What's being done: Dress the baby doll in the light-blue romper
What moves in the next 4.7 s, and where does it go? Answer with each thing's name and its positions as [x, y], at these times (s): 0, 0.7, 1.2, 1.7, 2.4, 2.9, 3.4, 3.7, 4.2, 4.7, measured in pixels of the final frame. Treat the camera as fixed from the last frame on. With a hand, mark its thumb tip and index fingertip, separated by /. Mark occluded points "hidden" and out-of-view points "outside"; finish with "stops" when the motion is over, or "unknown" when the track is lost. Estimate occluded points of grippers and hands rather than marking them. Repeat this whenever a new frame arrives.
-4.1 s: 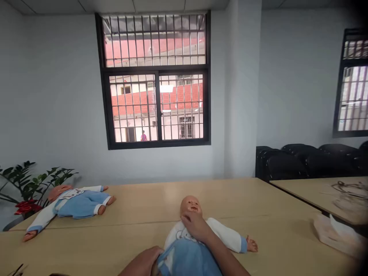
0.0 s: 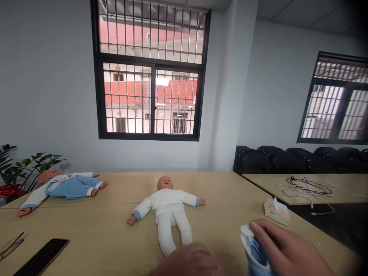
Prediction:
light-blue romper: [257, 257] [193, 248] [180, 178] [178, 252] [177, 258] [177, 259] [176, 259] [177, 257] [180, 263] outside
left hand: outside [143, 210]/[150, 204] [146, 174]/[148, 173] [154, 249]/[158, 244] [167, 240]/[165, 230] [170, 236]/[169, 233] [168, 232]/[172, 232] [167, 232]/[175, 230] [170, 247]/[178, 240] outside/[179, 265]
right hand: [249, 226]/[248, 232] [219, 191]/[217, 201] [202, 161]/[200, 163] [189, 227]/[194, 231] [172, 227]/[173, 220] [173, 214]/[171, 221] [177, 224]/[172, 226] [176, 239]/[171, 234] [186, 243]/[179, 233] [182, 251]/[177, 243]

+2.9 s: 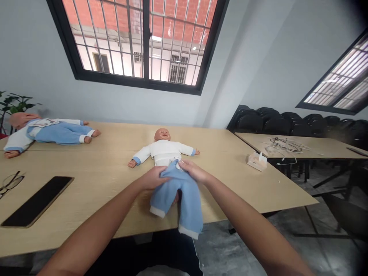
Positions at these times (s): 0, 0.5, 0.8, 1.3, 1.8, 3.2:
baby doll in white top: [165, 153] [165, 153] [165, 153] [165, 153] [165, 153] [171, 145]
light-blue romper: [179, 192] [178, 192] [180, 191] [183, 196] [189, 203] [180, 194]
left hand: [173, 177]/[171, 175] [172, 174]/[175, 174] [171, 175]/[178, 173] [175, 185]/[181, 180] [174, 209]/[180, 195] [163, 178]/[167, 169]
right hand: [178, 162]/[174, 166] [181, 169]/[175, 170] [180, 180]/[174, 176] [191, 184]/[182, 176] [186, 189]/[180, 182] [171, 153]/[172, 153]

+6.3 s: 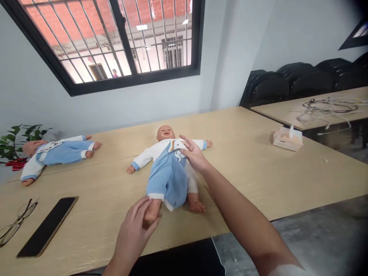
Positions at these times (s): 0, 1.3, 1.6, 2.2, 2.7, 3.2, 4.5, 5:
light-blue romper: [169, 176] [171, 175] [176, 178] [173, 174] [171, 175] [176, 177] [180, 188] [183, 189]
left hand: [155, 216]/[153, 200] [163, 152]/[167, 150] [176, 172]/[176, 165] [167, 164]/[170, 158] [152, 148]/[164, 149] [178, 176]/[177, 157] [172, 188]/[177, 180] [178, 192]/[180, 185]
right hand: [180, 150]/[179, 136] [175, 166]/[176, 164] [174, 155]/[171, 154] [179, 151]/[172, 152] [174, 165]/[170, 163] [173, 157]/[171, 160] unknown

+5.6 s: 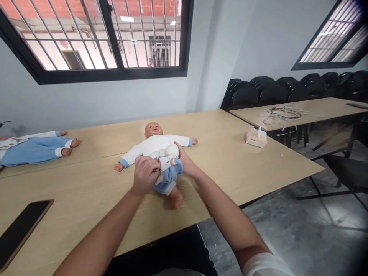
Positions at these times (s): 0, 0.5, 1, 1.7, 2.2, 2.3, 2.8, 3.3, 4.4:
left hand: [157, 164]/[158, 169] [161, 166]/[164, 166] [165, 166]/[172, 163] [163, 166]/[165, 167] [163, 168]/[167, 160] [163, 169]/[167, 162] [166, 168]/[165, 160] [163, 165]/[161, 157] [174, 176]/[182, 173]
right hand: [167, 159]/[175, 140] [171, 157]/[174, 142] [171, 152]/[172, 142] [169, 155]/[171, 142] [169, 153]/[173, 145] [170, 153]/[173, 145] [172, 151]/[171, 147] [170, 162]/[171, 143] unknown

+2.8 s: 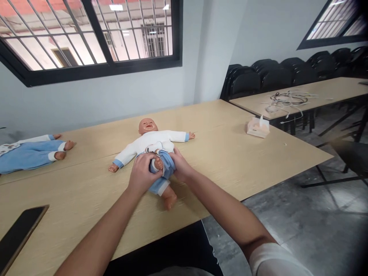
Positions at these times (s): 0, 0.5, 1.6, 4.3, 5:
baby doll in white top: [155, 143] [151, 143] [152, 145] [146, 150] [136, 163]
light-blue romper: [163, 169] [159, 170] [162, 166] [172, 165] [171, 166]
left hand: [159, 167]/[157, 159] [156, 164]/[153, 157] [168, 175]/[175, 172] [157, 174]/[160, 168] [143, 162]/[143, 162]
right hand: [164, 149]/[164, 145] [161, 161]/[163, 140] unknown

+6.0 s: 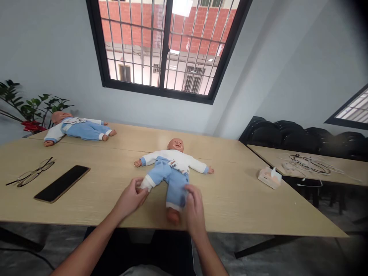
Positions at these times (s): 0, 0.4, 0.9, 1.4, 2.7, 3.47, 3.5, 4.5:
right hand: [186, 194]/[182, 189] [176, 185]/[175, 182] [187, 177]/[181, 178] unknown

